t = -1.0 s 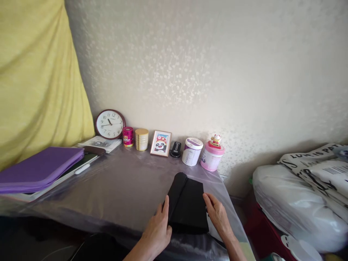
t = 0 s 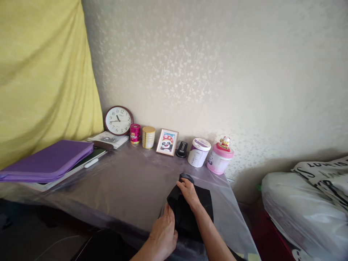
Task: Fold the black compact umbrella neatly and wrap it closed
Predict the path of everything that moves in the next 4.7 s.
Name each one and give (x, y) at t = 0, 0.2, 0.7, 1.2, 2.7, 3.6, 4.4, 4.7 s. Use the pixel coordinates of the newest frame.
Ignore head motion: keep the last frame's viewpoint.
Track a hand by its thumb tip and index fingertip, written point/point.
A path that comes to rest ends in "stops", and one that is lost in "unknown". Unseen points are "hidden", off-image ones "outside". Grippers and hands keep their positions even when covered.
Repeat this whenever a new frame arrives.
left hand: (170, 232)/(172, 204) (171, 228)/(171, 208) (171, 242)/(181, 206) (172, 246)/(180, 206) (167, 230)/(179, 205) (168, 231)/(173, 207) stops
right hand: (177, 182)/(178, 179) (176, 182)/(177, 180) (175, 191)/(170, 190) (178, 183)/(175, 183) (202, 198)/(201, 195) (178, 181)/(179, 178) (178, 197)/(172, 194) (180, 182)/(175, 182)

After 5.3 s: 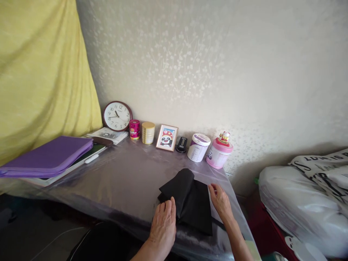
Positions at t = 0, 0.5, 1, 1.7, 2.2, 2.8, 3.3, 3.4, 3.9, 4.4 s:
right hand: (210, 186)/(209, 186) (204, 198)/(204, 198) (188, 177)/(186, 176) (177, 179)/(178, 176) (174, 187)/(169, 186) (183, 173)/(178, 172) (178, 190)/(173, 188) (182, 181)/(177, 178) (208, 189)/(205, 191) (203, 188)/(202, 191)

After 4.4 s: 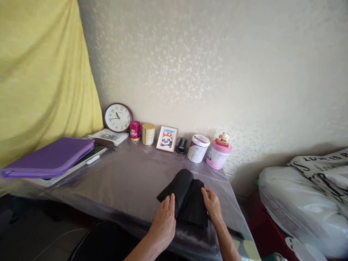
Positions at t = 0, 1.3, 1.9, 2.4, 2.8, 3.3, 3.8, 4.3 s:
left hand: (168, 218)/(173, 195) (165, 217)/(174, 198) (169, 217)/(171, 198) (168, 216)/(172, 206) (174, 214)/(181, 202) (173, 212)/(177, 194) (171, 213)/(174, 194) (170, 218)/(175, 194)
right hand: (203, 188)/(202, 191) (187, 175)/(187, 175) (181, 177)/(184, 173) (180, 179)/(181, 175) (177, 181)/(175, 177) (177, 188)/(172, 186) (187, 169)/(184, 167) (195, 180)/(191, 177)

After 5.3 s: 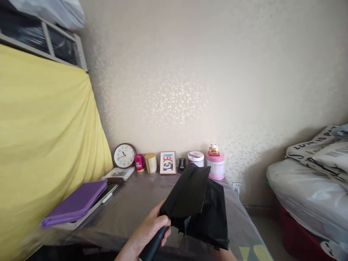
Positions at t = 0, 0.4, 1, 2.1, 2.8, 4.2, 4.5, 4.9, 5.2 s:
black compact umbrella: (191, 204) (185, 209) (190, 213) (186, 213) (183, 211) (186, 214) stops
left hand: (169, 222)/(172, 200) (168, 227)/(171, 208) (176, 236)/(171, 212) (173, 239)/(174, 212) (177, 232)/(181, 216) (168, 237)/(177, 214) (169, 238)/(177, 213) (170, 240)/(176, 212) (170, 240)/(176, 212)

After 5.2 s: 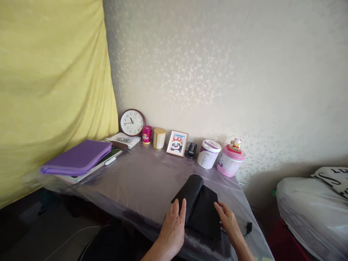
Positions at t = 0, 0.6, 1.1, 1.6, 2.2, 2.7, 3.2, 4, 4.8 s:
black compact umbrella: (196, 205) (196, 204) (193, 203) (191, 203) stops
left hand: (174, 227)/(184, 200) (175, 228)/(182, 200) (176, 227)/(181, 201) (176, 224)/(180, 202) (174, 222)/(186, 203) (175, 222)/(182, 202) (174, 221)/(178, 203) stops
right hand: (215, 203)/(214, 203) (212, 199)/(210, 202) (199, 180)/(198, 179) (190, 180)/(191, 177) (186, 191)/(182, 188) (193, 184)/(191, 177) (191, 192)/(186, 188) (218, 199)/(215, 201) (202, 190)/(202, 188)

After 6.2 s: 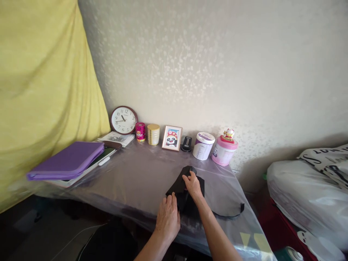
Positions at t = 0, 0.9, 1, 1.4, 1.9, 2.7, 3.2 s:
left hand: (174, 211)/(174, 194) (172, 212)/(181, 189) (172, 211)/(179, 190) (173, 210)/(175, 192) stops
right hand: (184, 175)/(189, 171) (180, 176)/(183, 171) (179, 177)/(181, 172) (185, 186)/(179, 182) (201, 172)/(199, 170) (200, 188)/(197, 183) (199, 181)/(197, 177)

